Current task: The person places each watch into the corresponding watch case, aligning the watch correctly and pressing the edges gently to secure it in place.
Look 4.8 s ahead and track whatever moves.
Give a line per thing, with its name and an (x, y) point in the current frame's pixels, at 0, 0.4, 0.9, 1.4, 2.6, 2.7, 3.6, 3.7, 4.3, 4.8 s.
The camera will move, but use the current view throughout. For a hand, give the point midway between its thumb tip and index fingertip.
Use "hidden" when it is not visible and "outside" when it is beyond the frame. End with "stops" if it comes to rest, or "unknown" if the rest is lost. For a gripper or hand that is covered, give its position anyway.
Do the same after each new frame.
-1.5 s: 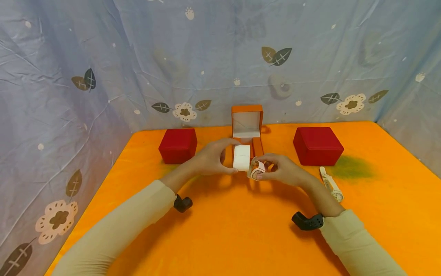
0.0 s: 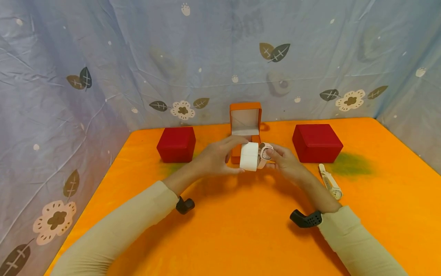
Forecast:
pink wristwatch: (266, 154) (266, 162) (266, 165) (266, 166) (259, 171) (259, 171) (262, 165) (262, 165) (267, 160) (266, 154)
white watch cushion: (249, 156) (251, 162) (253, 164) (254, 164) (250, 173) (249, 173) (250, 166) (250, 166) (251, 166) (252, 154)
left hand: (248, 157) (249, 163) (250, 164) (251, 163) (255, 173) (255, 173) (254, 165) (254, 165) (253, 164) (253, 155)
right hand: (264, 147) (263, 154) (262, 157) (262, 158) (255, 165) (255, 165) (259, 155) (258, 156) (263, 154) (264, 147)

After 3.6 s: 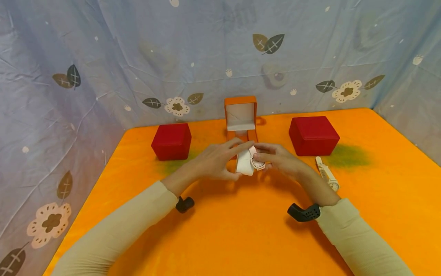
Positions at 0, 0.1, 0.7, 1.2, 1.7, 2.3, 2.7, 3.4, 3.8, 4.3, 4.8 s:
pink wristwatch: (258, 160) (258, 161) (263, 156) (262, 150) (260, 148) (258, 150) (257, 151) (255, 151) (258, 147) (260, 155) (249, 135)
white watch cushion: (246, 162) (245, 163) (246, 162) (247, 150) (248, 150) (248, 151) (246, 152) (245, 154) (249, 151) (253, 162) (246, 143)
left hand: (250, 161) (250, 161) (249, 160) (248, 151) (250, 151) (249, 152) (248, 153) (246, 155) (251, 152) (252, 153) (244, 142)
right hand: (255, 150) (254, 151) (259, 150) (260, 142) (260, 143) (257, 141) (254, 142) (248, 144) (253, 141) (256, 149) (252, 147)

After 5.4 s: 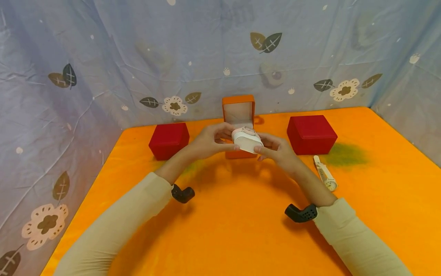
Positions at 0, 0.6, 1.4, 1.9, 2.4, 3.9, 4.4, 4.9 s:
pink wristwatch: (248, 133) (247, 134) (248, 134) (247, 131) (249, 135) (248, 145) (242, 137) (238, 132)
white watch cushion: (247, 141) (247, 142) (246, 141) (246, 138) (243, 142) (249, 150) (242, 140) (238, 135)
left hand: (240, 141) (240, 141) (239, 137) (240, 134) (240, 133) (248, 148) (241, 139) (238, 135)

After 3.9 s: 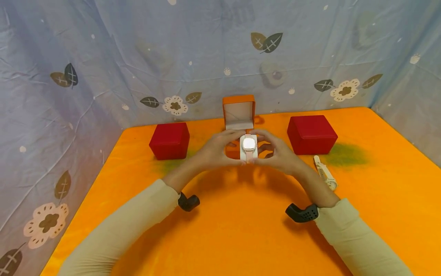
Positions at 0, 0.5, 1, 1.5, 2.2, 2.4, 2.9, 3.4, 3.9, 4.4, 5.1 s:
pink wristwatch: (249, 145) (243, 136) (238, 131) (239, 133) (242, 134) stops
white watch cushion: (249, 150) (242, 139) (238, 135) (240, 137) (241, 139) stops
left hand: (248, 147) (241, 139) (238, 135) (239, 136) (241, 137) (241, 139) (241, 140) (240, 140) (241, 139) (222, 120) (226, 98)
right hand: (250, 147) (256, 140) (257, 147) stops

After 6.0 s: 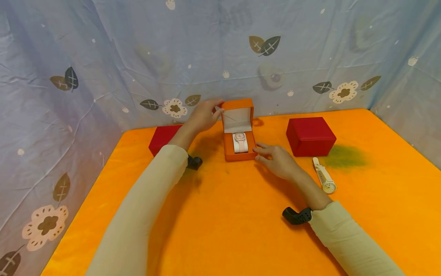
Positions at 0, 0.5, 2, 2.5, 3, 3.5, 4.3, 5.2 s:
left hand: (226, 107) (227, 111) (227, 120) (228, 127) (233, 135) (233, 140) (231, 142) (231, 146)

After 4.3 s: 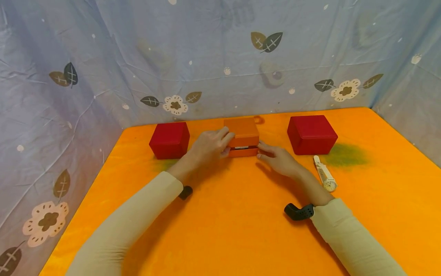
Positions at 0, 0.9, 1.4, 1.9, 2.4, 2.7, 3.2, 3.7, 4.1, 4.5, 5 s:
left hand: (232, 140) (232, 144) (234, 145) (244, 141) (262, 135) (268, 134) (277, 134) (283, 132) (295, 132) (304, 135) (308, 137)
right hand: (258, 150) (261, 146) (261, 146) (272, 142) (294, 133) (308, 130) (330, 126) (334, 128) (333, 131) (329, 137) (327, 140)

